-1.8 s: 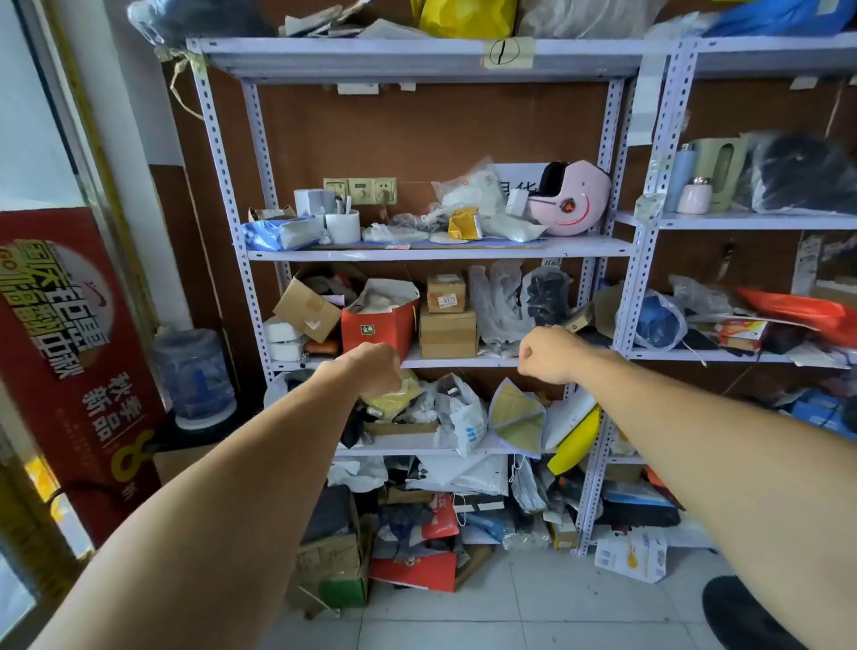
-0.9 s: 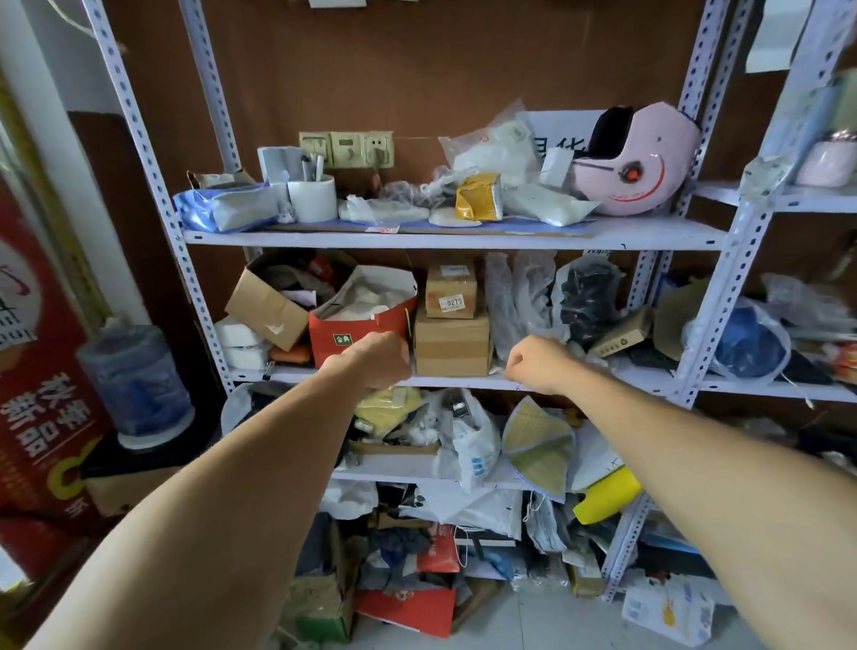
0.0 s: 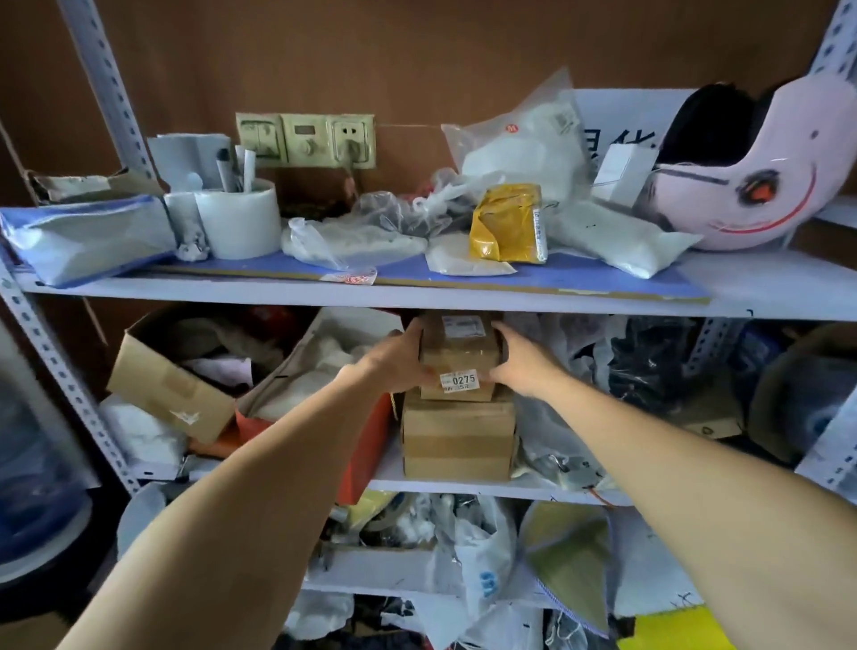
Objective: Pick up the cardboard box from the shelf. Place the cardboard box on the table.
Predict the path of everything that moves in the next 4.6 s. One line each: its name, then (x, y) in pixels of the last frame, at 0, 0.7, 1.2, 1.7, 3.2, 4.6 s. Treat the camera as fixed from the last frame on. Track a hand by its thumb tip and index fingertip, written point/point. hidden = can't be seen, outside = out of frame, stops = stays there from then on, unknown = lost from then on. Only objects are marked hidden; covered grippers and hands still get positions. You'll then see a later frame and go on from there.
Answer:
small brown cardboard box: (459, 357) (472, 366) (604, 504) outside hidden hidden
left hand: (437, 382)/(426, 316) (444, 397)/(442, 319) (555, 545)/(567, 476) outside unknown
right hand: (472, 381)/(483, 327) (467, 412)/(482, 342) (578, 576)/(650, 514) outside unknown

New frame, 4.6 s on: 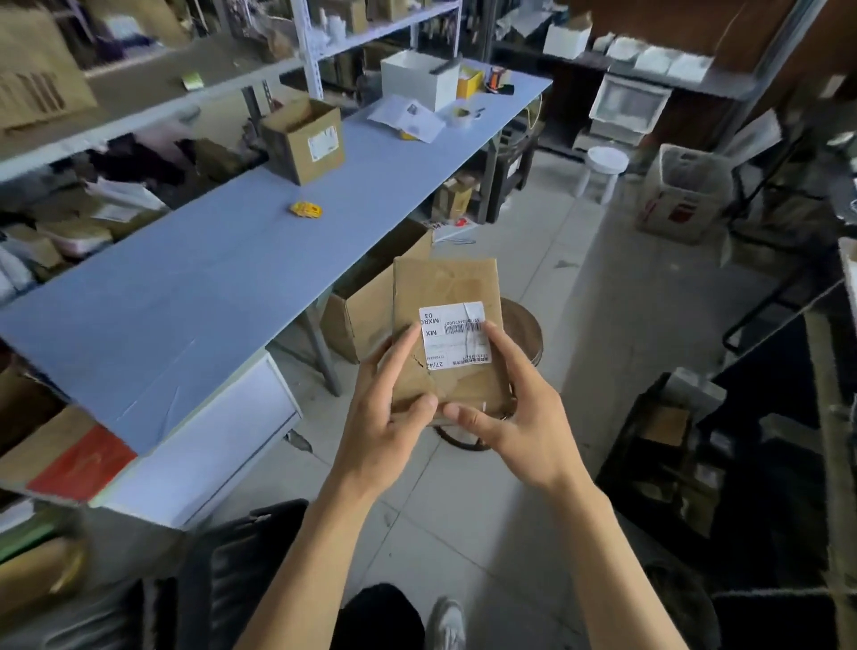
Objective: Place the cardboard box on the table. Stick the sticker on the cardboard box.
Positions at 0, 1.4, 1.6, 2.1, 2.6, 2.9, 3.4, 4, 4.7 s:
small brown cardboard box: (450, 335) (292, 119) (274, 116) (249, 128) (291, 195) (305, 209) (291, 222) (267, 226) (267, 226)
left hand: (422, 393)/(418, 323) (294, 143)/(283, 114) (278, 136)/(266, 113) (264, 137)/(242, 126) (304, 209)/(286, 194) (322, 220)/(304, 214) (310, 240)/(276, 223) (265, 250)/(237, 240) (317, 214)/(311, 212)
right hand: (443, 408)/(486, 320) (307, 136)/(304, 104) (288, 130)/(284, 101) (272, 139)/(255, 117) (313, 202)/(293, 182) (321, 213)/(303, 196) (304, 218)/(288, 185) (297, 229)/(278, 198) (313, 207)/(316, 205)

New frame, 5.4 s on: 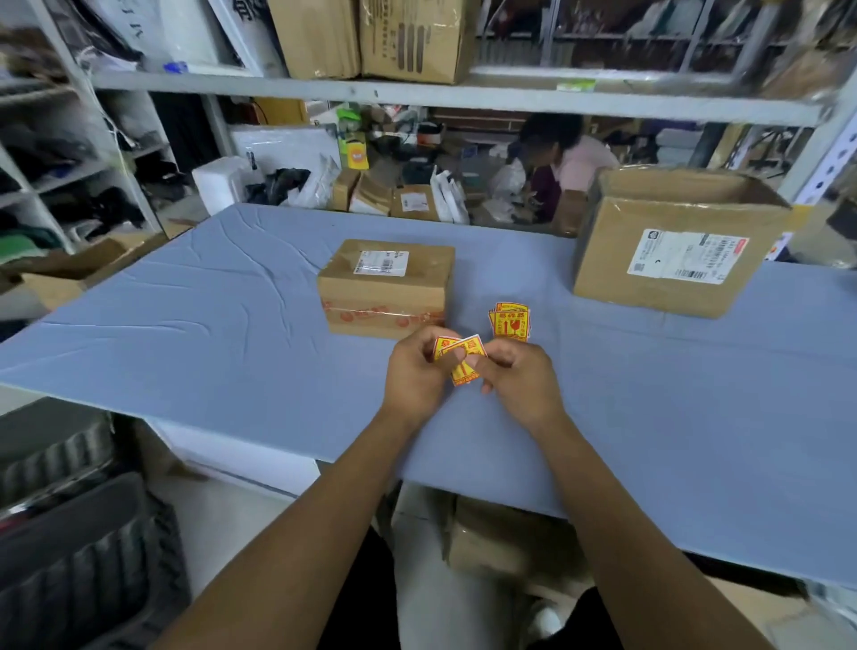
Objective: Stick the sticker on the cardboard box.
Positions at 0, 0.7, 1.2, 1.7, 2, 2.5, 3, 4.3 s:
yellow and red fragile sticker: (466, 359) (536, 327) (472, 348) (422, 373) (420, 364) (433, 375) stops
yellow and red fragile sticker: (447, 351) (509, 320) (509, 334) stops
left hand: (461, 351)/(461, 344) (498, 316)/(496, 315) (478, 349)/(463, 331) (428, 374)/(413, 350) (431, 378)/(425, 369) (426, 377)/(433, 374) stops
right hand: (471, 354)/(471, 365) (546, 322)/(542, 334) (481, 344)/(471, 351) (444, 368)/(441, 368) (437, 379)/(437, 377) (443, 376)/(431, 380) stops

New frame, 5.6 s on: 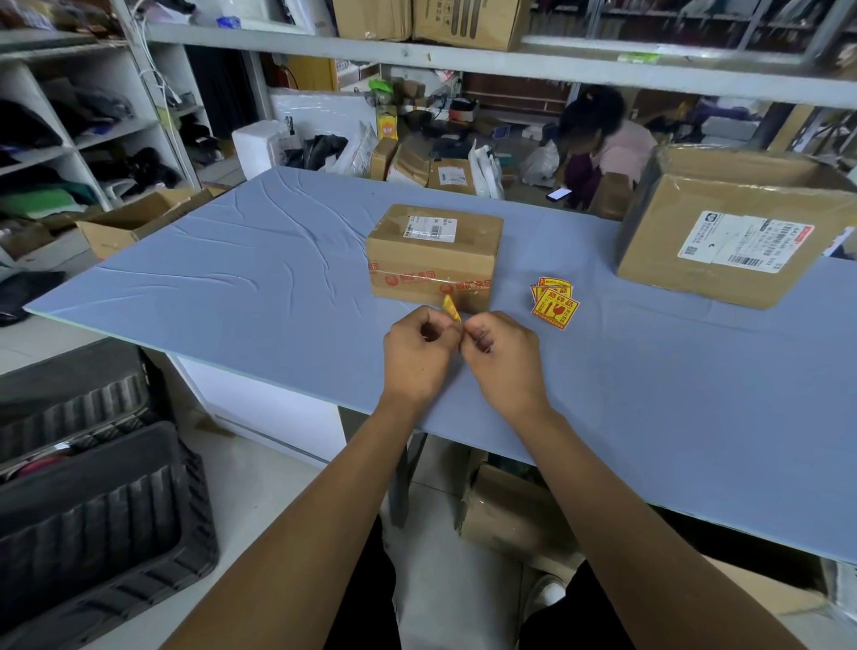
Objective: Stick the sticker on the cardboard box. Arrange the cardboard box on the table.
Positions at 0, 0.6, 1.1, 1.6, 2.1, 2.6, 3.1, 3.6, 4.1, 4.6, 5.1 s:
yellow and red fragile sticker: (451, 310) (464, 325) (465, 283) (466, 282) (472, 277) (469, 277) (471, 277) (471, 282) (467, 287) stops
left hand: (453, 327)/(457, 333) (445, 316)/(448, 314) (452, 278)/(433, 279) (454, 271)/(435, 277) (463, 267)/(435, 281) (473, 263)/(412, 228) (473, 271)/(412, 225) (475, 284)/(411, 229) (462, 275)/(410, 235) (464, 293)/(398, 227) (462, 346)/(457, 309)
right hand: (461, 338)/(463, 339) (478, 322)/(481, 329) (481, 276)/(485, 288) (481, 277)/(484, 291) (486, 274)/(495, 294) (483, 265)/(494, 235) (477, 272)/(492, 235) (469, 288)/(493, 243) (470, 286)/(488, 247) (471, 300)/(495, 246) (487, 346)/(488, 334)

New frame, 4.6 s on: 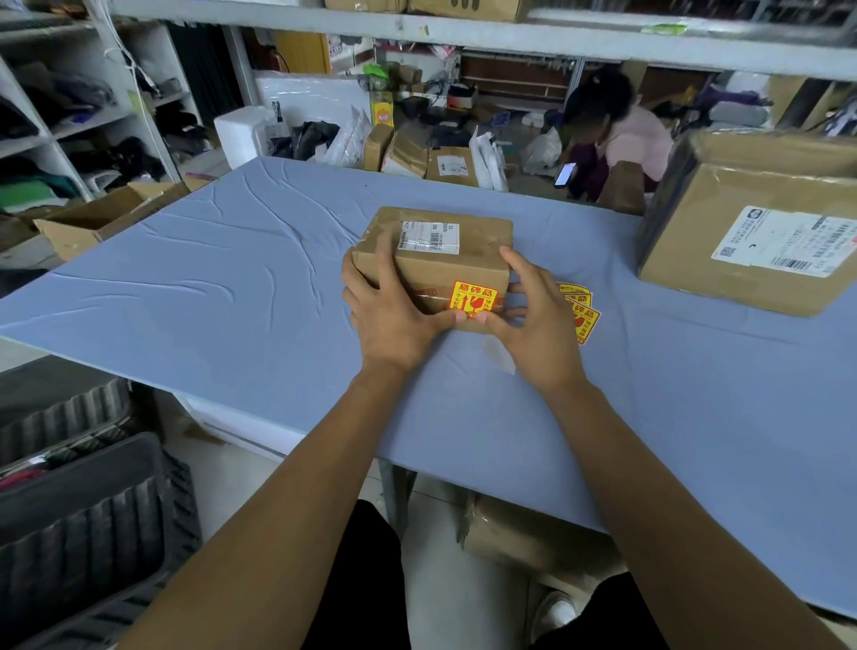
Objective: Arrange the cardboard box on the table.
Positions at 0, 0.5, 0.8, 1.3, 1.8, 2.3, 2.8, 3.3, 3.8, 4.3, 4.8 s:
white sticker backing paper: (499, 355) (499, 355) (502, 360) (511, 371) (505, 375) (509, 381) (503, 381) (508, 380) stops
left hand: (470, 306)/(392, 229) (469, 368)/(462, 324) (478, 362)/(483, 359) (492, 364)/(497, 367) (490, 359)/(500, 364) (499, 374)/(515, 371) (488, 369)/(506, 377) (499, 376)/(505, 364) (511, 379)/(506, 369) (510, 370)/(507, 373) (511, 369)/(507, 372)
right hand: (479, 313)/(506, 249) (498, 367)/(498, 353) (516, 382)/(500, 369) (515, 364)/(508, 366) (506, 387)/(504, 373) (510, 374)/(517, 369) (508, 381)/(507, 382) (506, 378)/(512, 375) (515, 372)/(511, 378) (510, 374)/(510, 378) (526, 372)/(514, 376)

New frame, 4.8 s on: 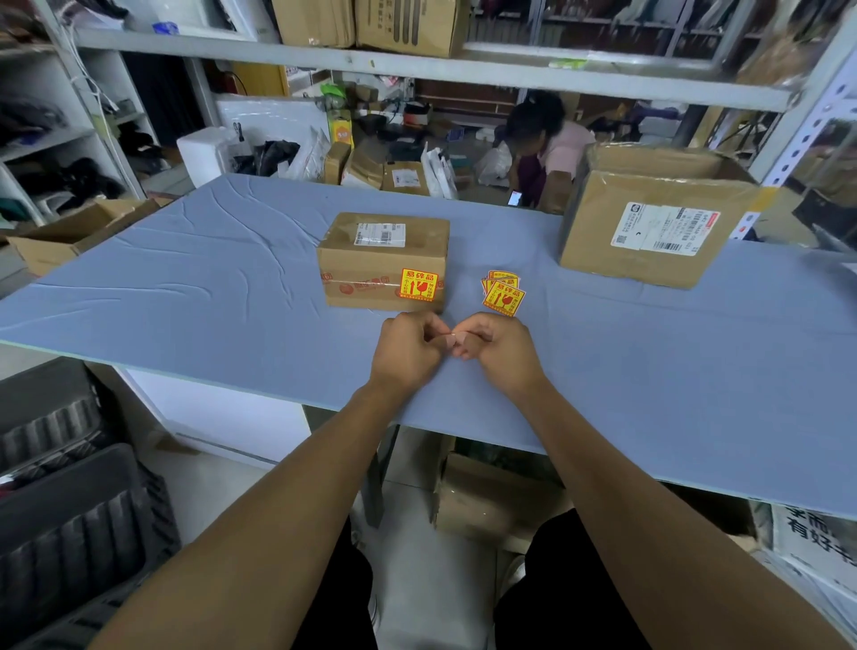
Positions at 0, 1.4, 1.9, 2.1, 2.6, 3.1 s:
small brown cardboard box: (384, 261) (384, 261) (384, 261) (384, 261) (384, 261) (431, 271)
yellow and red fragile sticker: (418, 284) (418, 284) (418, 284) (418, 284) (418, 284) (468, 296)
left hand: (450, 335)/(447, 338) (639, 151)/(644, 164) (537, 182)/(538, 181) (446, 211)/(438, 198) (357, 276)/(359, 219) (389, 269)/(391, 231)
right hand: (463, 337)/(453, 341) (711, 157)/(702, 167) (605, 164)/(603, 176) (520, 189)/(524, 202) (432, 254)/(441, 214) (476, 291)/(475, 242)

